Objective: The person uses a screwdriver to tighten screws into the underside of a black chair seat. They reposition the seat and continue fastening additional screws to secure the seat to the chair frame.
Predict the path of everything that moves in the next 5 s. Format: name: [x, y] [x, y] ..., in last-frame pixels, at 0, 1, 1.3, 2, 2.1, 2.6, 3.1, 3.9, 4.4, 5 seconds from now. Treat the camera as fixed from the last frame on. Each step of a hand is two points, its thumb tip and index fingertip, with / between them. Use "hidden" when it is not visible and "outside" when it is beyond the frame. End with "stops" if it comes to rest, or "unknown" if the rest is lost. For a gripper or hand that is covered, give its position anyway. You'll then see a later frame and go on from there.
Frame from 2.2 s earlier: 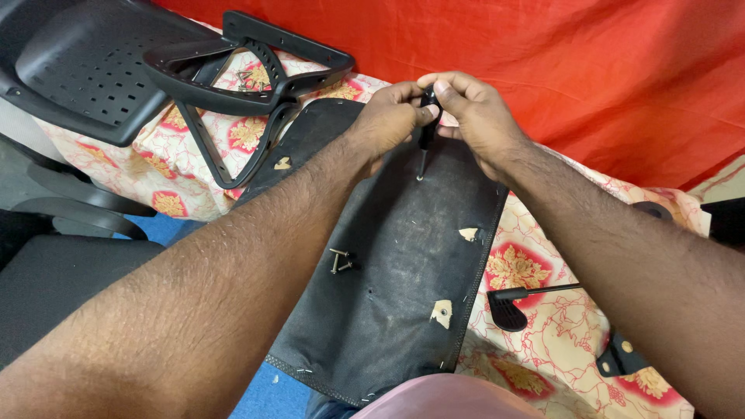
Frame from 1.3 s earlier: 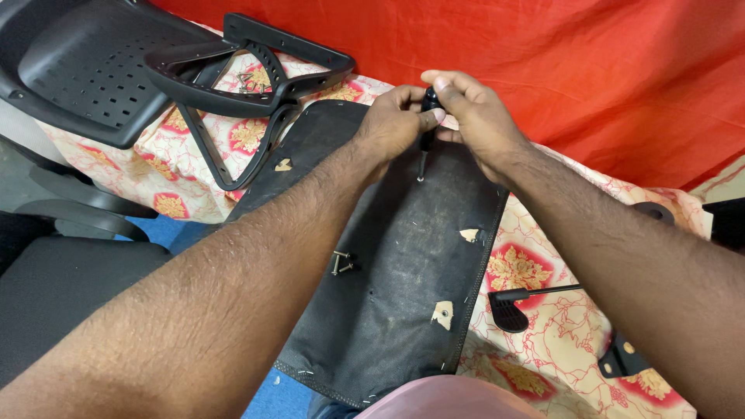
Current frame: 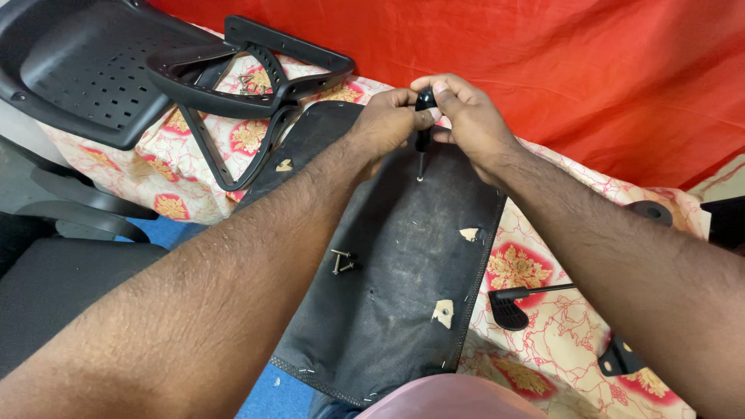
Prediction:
left hand: [437, 114]/[432, 112] [434, 111]/[423, 103] [431, 103]/[431, 102] [432, 109]/[432, 101] [432, 110]/[430, 102] [430, 108]/[423, 98] [436, 115]/[420, 104] [436, 110]/[422, 106] [433, 107]/[429, 100] [441, 108]/[423, 109]
right hand: [436, 84]/[416, 90] [422, 86]/[425, 85] [434, 77]/[413, 85] [436, 71]/[416, 84] [439, 70]/[415, 84] [430, 81]/[425, 83] [423, 83]/[425, 75] [427, 82]/[420, 75] [437, 79]/[431, 66] [432, 83]/[426, 70]

